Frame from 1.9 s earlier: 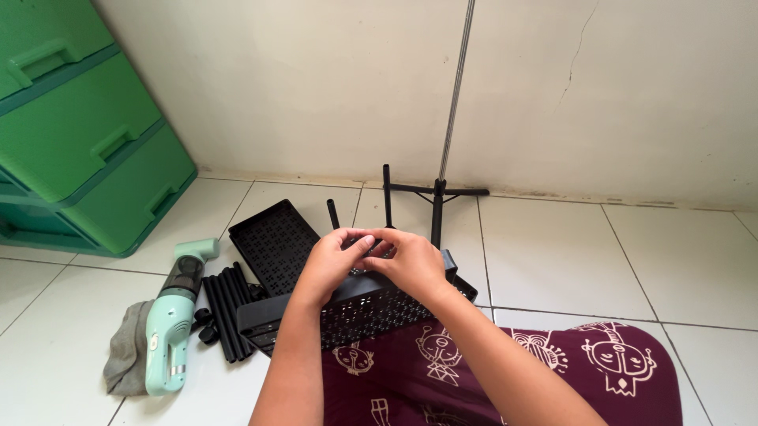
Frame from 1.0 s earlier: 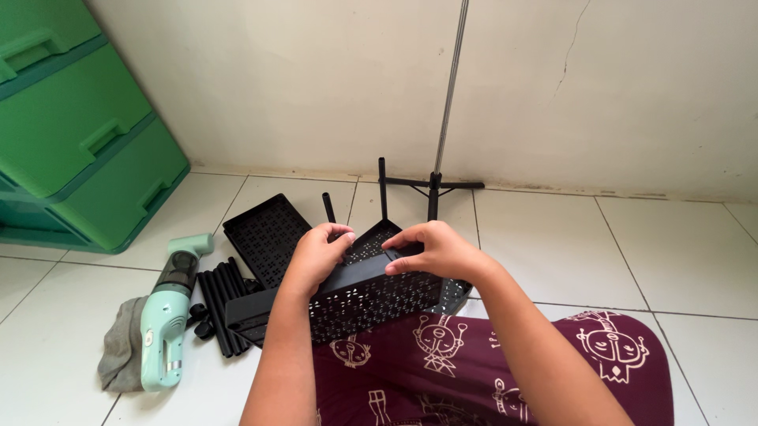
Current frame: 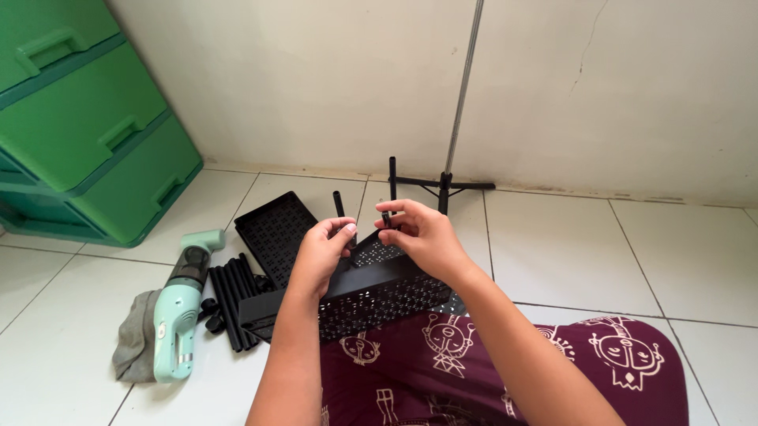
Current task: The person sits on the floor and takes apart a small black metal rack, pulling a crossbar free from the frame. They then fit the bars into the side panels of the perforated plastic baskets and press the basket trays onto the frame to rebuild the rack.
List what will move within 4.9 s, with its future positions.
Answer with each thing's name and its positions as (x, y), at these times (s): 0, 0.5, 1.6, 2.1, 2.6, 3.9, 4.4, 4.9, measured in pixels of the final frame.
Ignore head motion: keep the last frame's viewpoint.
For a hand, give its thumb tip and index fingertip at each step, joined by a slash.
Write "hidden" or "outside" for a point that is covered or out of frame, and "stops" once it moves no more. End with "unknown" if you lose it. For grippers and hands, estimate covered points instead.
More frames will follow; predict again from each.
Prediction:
black perforated basket tray: (355, 302) (355, 302) (355, 302) (361, 294) (364, 293) (356, 287) (324, 277) (295, 252)
small black caster wheel: (386, 219) (344, 228) (337, 230) (288, 219) (208, 260) (210, 307) stops
left hand: (354, 227)/(357, 222) (338, 221)/(346, 216) (329, 213)/(336, 215) (272, 204)/(278, 203) (187, 242)/(197, 242) (230, 291)/(236, 290) (292, 279)/(301, 280) (265, 286)/(263, 298)
right hand: (383, 232)/(377, 206) (350, 231)/(353, 223) (333, 242)/(336, 214) (321, 256)/(323, 239) (332, 253)/(333, 245) (316, 277)/(335, 260) (326, 313)/(303, 286) (322, 269)/(305, 263)

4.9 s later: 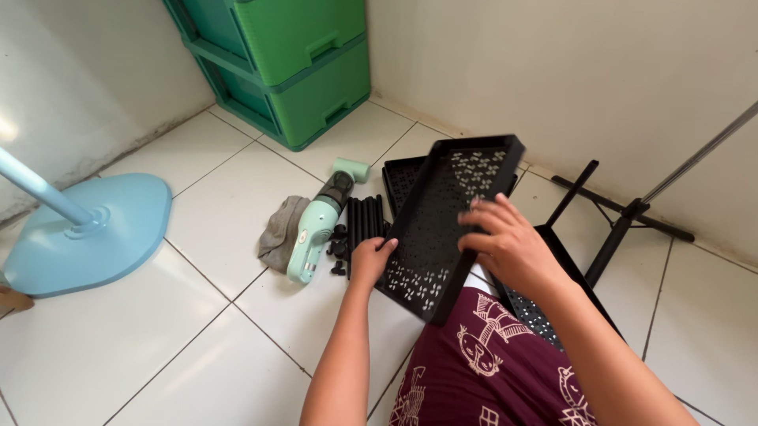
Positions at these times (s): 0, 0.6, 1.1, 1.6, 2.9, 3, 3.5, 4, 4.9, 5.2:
black perforated basket tray: (448, 225) (427, 193) (440, 207) stops
black perforated basket tray: (551, 302) (551, 302) (551, 302) (551, 302) (655, 356) (623, 348) (577, 342) (565, 345) (567, 340) (565, 335)
black rack tube: (505, 203) (505, 203) (505, 203) (507, 203) (667, 268) (642, 274) (580, 286) (566, 271) (565, 282) (566, 281)
left hand: (396, 239)/(389, 249) (393, 221)/(397, 231) (419, 215)/(411, 202) (516, 194)/(505, 192) (654, 253)/(622, 241) (632, 259)/(600, 248) (581, 274)/(557, 277) (524, 258)/(530, 285) (524, 288)/(519, 284) (522, 290)/(517, 283)
right hand: (476, 258)/(462, 244) (509, 255)/(509, 227) (531, 274)/(531, 251) (540, 312)/(540, 294) (543, 339)/(548, 322) (524, 346)/(526, 330) (485, 343)/(490, 327) (490, 330)/(499, 322) (511, 312)/(516, 309) (522, 311)/(518, 303)

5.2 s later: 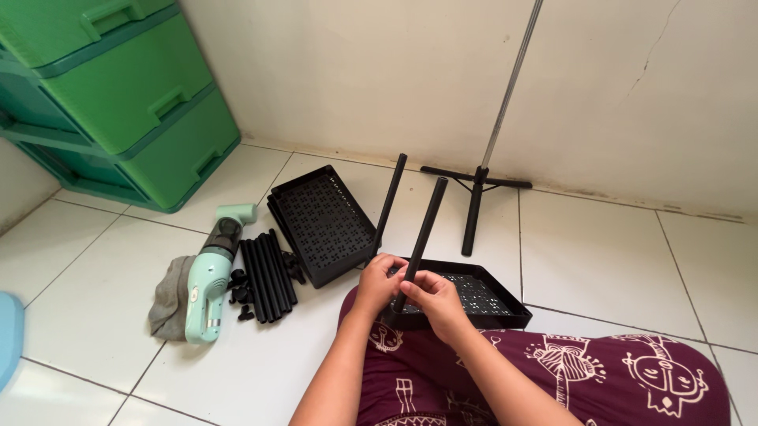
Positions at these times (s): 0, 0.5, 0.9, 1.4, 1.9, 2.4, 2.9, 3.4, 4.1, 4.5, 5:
black perforated basket tray: (459, 295) (459, 294) (459, 291) (451, 289) (447, 288) (444, 286) (443, 288) (445, 288) (466, 293) (516, 294) (521, 289)
black rack tube: (419, 246) (423, 247) (420, 232) (388, 224) (313, 228) (268, 269) (265, 264) (269, 271) hidden hidden hidden
black rack tube: (388, 205) (388, 205) (388, 205) (388, 205) (388, 205) (388, 205) (388, 205) (398, 200) (474, 189) (503, 195) (506, 188)
left hand: (408, 269)/(404, 265) (408, 270)/(405, 265) (393, 250)/(402, 264) (387, 263)/(399, 270) (330, 265)/(328, 272) (279, 295)/(262, 299) (283, 281)/(269, 278) (383, 240)/(378, 238) (424, 245)/(424, 245) (474, 235)/(481, 246) (487, 213)/(495, 230)
right hand: (406, 286)/(402, 281) (414, 275)/(405, 267) (410, 264)/(403, 257) (390, 261)/(389, 251) (367, 298)/(376, 265) (381, 310)/(377, 273) (384, 310)/(387, 263) (385, 295)/(390, 267) (431, 243)/(431, 244) (480, 237)/(486, 239) (497, 218)/(502, 228)

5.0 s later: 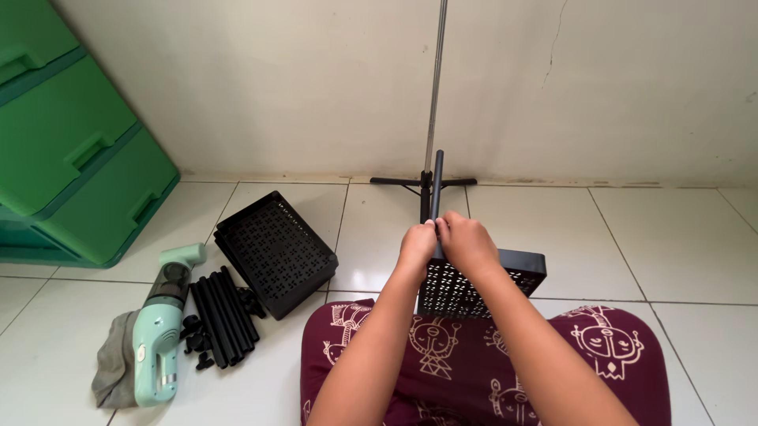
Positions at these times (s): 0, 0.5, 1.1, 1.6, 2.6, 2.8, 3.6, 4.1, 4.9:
right hand: (439, 220)/(446, 229) (440, 215)/(446, 224) (440, 213)/(445, 224) (438, 215)/(442, 225) (436, 219)/(440, 230) (436, 219)/(441, 230) (431, 200)/(435, 217) (422, 204)/(428, 212) (430, 203)/(428, 207)

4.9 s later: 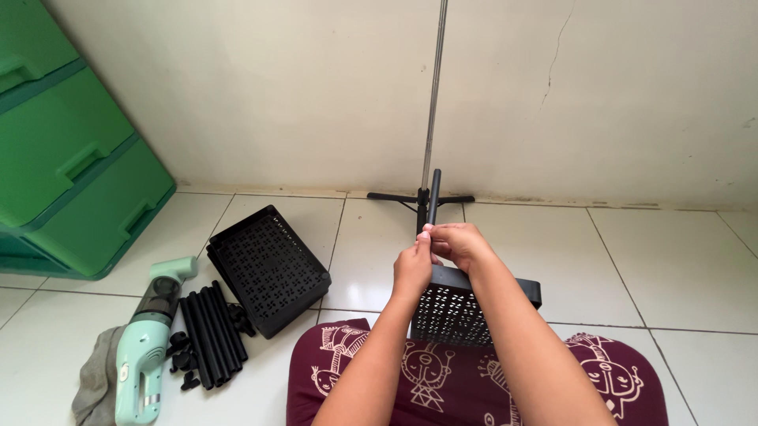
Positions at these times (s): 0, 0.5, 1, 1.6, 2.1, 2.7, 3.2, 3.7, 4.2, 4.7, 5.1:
black rack tube: (432, 212) (434, 212) (437, 210) (439, 211) (441, 210) (441, 209) (442, 211) (452, 210) (446, 199) (442, 200) (437, 201)
right hand: (426, 224)/(425, 227) (421, 222)/(424, 235) (423, 223)/(423, 232) (423, 227)/(428, 229) (428, 221)/(428, 222) (429, 220)/(431, 221) (431, 218)/(428, 221) (438, 210)/(442, 213) (437, 208)/(435, 210) (435, 213)/(431, 216) (433, 213)/(425, 215)

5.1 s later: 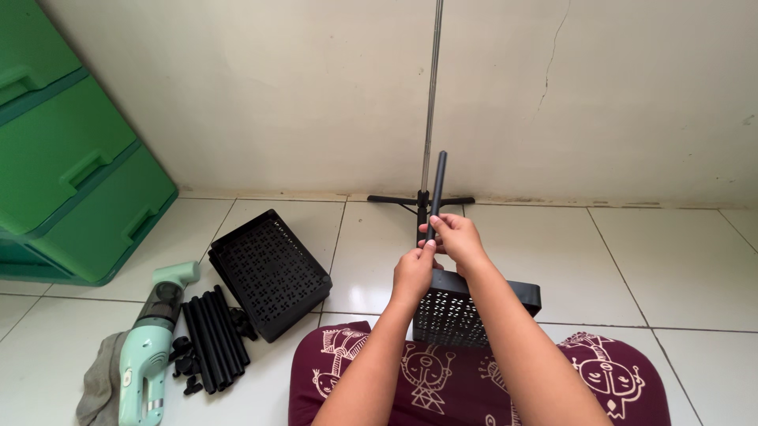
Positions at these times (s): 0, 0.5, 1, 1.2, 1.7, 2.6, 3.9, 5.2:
black perforated basket tray: (468, 309) (469, 310) (469, 310) (468, 310) (468, 308) (468, 308) (435, 296) (439, 301)
black rack tube: (436, 202) (366, 213) (266, 235) (211, 264) (203, 323) (213, 338) hidden hidden
left hand: (431, 241)/(437, 264) (394, 235)/(409, 246) (294, 250)/(306, 255) (245, 277)/(253, 284) (225, 332)/(223, 348) (299, 268)/(297, 259) (406, 245)/(402, 245) (446, 245)/(428, 254)
right hand: (432, 214)/(425, 217) (404, 231)/(408, 229) (391, 251)/(403, 249) (394, 251)/(407, 248) (398, 251)/(414, 248) (406, 237)/(401, 230) (434, 247)/(441, 252) (444, 240)/(438, 235)

